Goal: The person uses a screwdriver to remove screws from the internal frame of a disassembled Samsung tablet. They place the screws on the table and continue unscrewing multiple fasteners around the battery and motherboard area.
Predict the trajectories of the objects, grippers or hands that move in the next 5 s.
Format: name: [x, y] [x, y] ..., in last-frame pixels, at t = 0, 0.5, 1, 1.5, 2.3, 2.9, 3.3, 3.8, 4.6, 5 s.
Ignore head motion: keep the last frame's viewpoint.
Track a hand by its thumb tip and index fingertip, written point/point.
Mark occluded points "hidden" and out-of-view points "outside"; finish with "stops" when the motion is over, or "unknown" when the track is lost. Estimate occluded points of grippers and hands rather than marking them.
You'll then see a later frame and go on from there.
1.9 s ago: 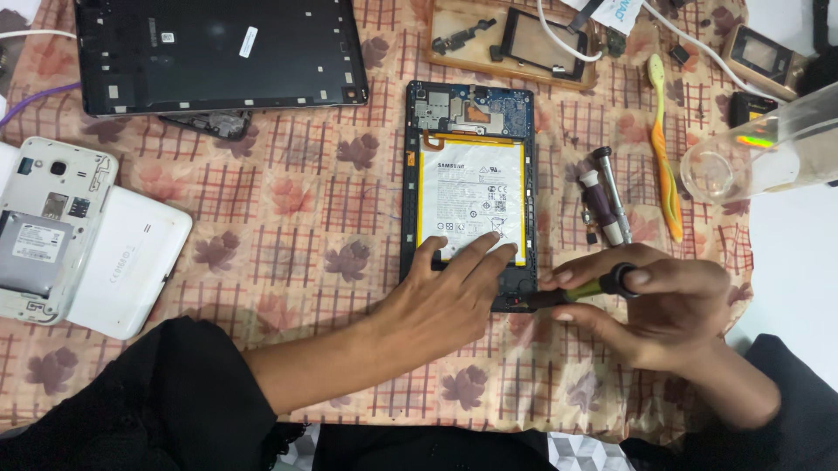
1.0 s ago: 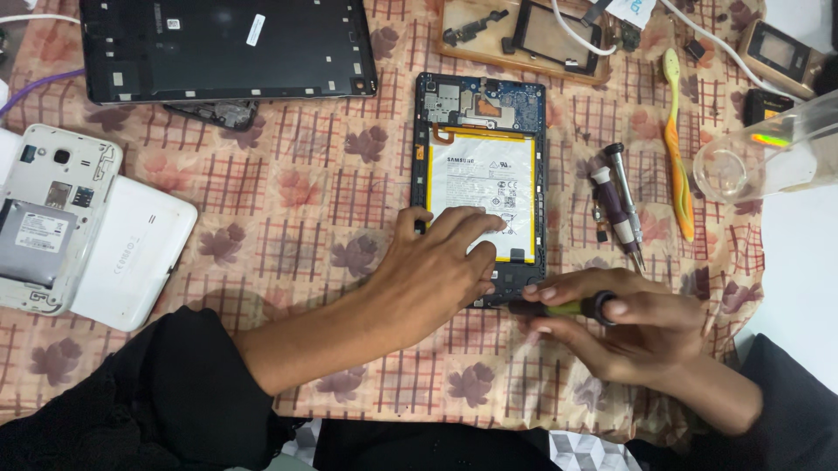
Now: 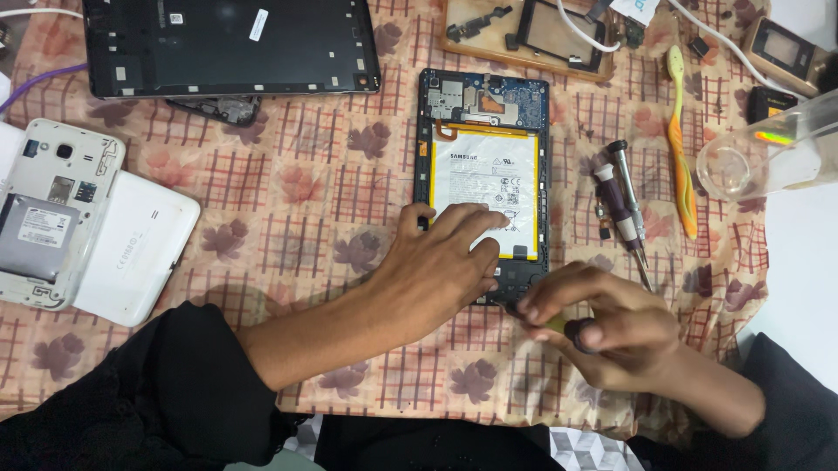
black and green precision screwdriver: [550, 322] [562, 307] [606, 296] [525, 261] [517, 253] [513, 248] [505, 264] [506, 253] [508, 255] [537, 258]
left hand: [489, 289]/[483, 260] [483, 293]/[485, 271] [445, 244]/[444, 246] [364, 202]/[366, 200] [442, 267]/[428, 243] [442, 265]/[433, 241] [444, 263]/[433, 238] [443, 263]/[435, 237] [443, 259]/[433, 241] [463, 275]/[468, 258]
right hand: [535, 346]/[574, 321] [566, 339]/[607, 302] [604, 308]/[694, 287] [526, 282]/[579, 245] [517, 271]/[562, 233] [523, 257]/[556, 235] [522, 280]/[545, 258] [507, 276]/[546, 232] [501, 275]/[538, 239] [534, 272]/[615, 244]

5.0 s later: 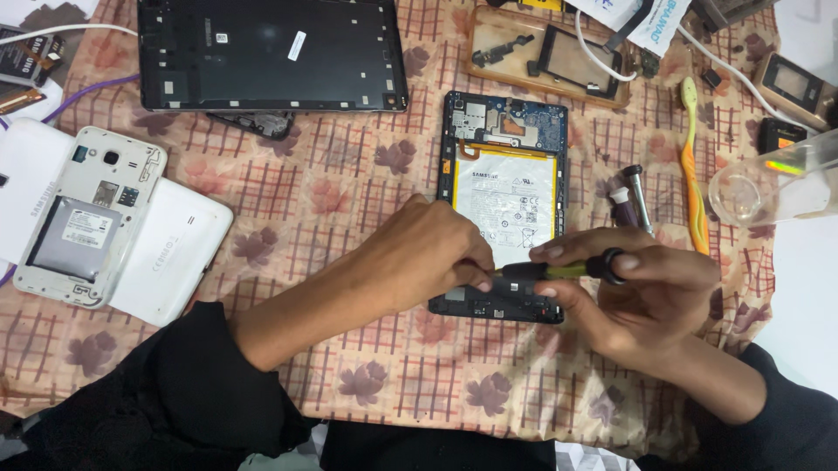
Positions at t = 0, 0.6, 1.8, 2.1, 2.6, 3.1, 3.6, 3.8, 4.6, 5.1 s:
black and green precision screwdriver: [557, 271] [534, 269] [564, 273] [537, 264] [491, 293] [486, 299] [473, 301] stops
left hand: [481, 287]/[486, 271] [461, 281]/[440, 266] [476, 280]/[475, 274] [386, 197]/[395, 205] [386, 203]/[394, 209] [452, 269]/[444, 226] [453, 279]/[453, 225] [452, 273]/[452, 228] [450, 276]/[452, 221] [450, 286]/[454, 233]
right hand: [553, 284]/[632, 258] [530, 287]/[580, 253] [567, 287]/[642, 257] [537, 278]/[600, 240] [495, 314]/[533, 279] [486, 318]/[514, 286] [485, 311]/[494, 294] [484, 313]/[497, 296] [481, 311]/[500, 284] [485, 308]/[498, 285]

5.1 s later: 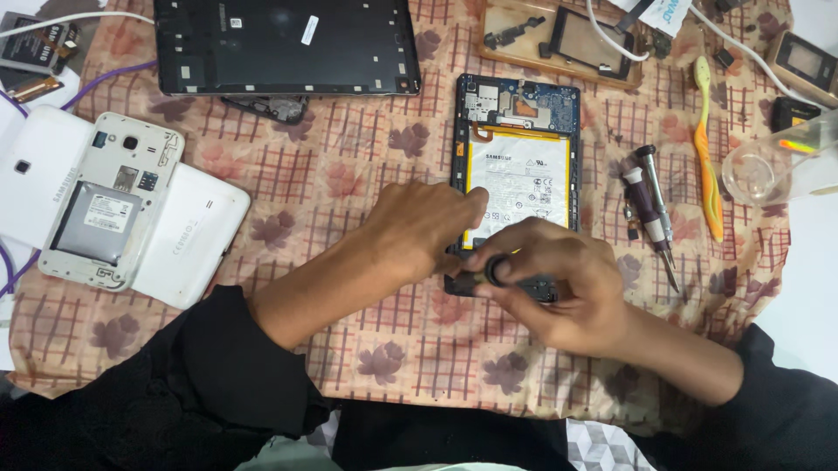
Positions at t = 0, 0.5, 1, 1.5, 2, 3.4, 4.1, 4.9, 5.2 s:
black and green precision screwdriver: [479, 277] [483, 280] [485, 275] [480, 278] [532, 268] [594, 268] [649, 254] [647, 258] [648, 263]
left hand: [458, 271]/[462, 218] [460, 269]/[462, 221] [466, 271]/[460, 225] [456, 269]/[459, 227] [450, 282]/[463, 266] [480, 286]/[513, 188] [485, 286]/[513, 200] [484, 286]/[514, 201] unknown
right hand: [494, 290]/[508, 265] [491, 303]/[513, 271] [498, 290]/[519, 267] [483, 292]/[515, 265] [533, 285]/[588, 255] [577, 287]/[648, 245] [631, 270]/[706, 232] [634, 276]/[707, 244] [634, 278]/[706, 247]

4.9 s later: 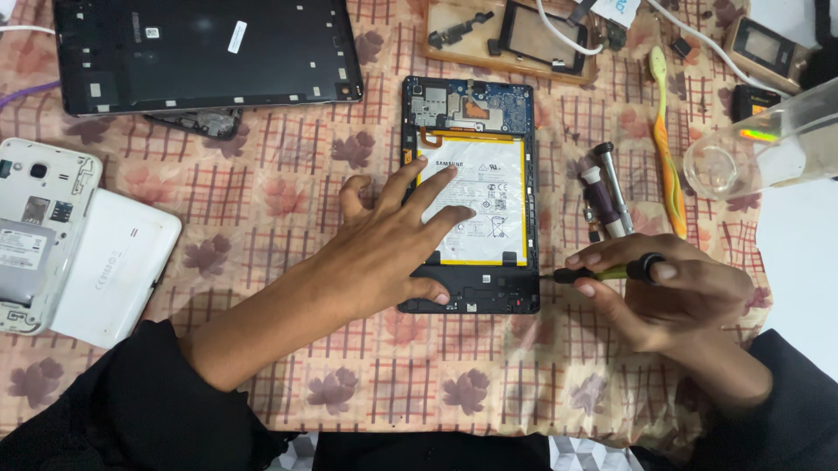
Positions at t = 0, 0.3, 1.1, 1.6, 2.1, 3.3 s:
black and green precision screwdriver: [604, 272] [605, 277] [601, 286] [601, 289] [603, 289] [593, 287]
right hand: [593, 290]/[662, 257] [594, 292]/[661, 260] [586, 301]/[652, 276] [589, 303]/[643, 282] [592, 304]/[644, 281] [586, 322]/[627, 291]

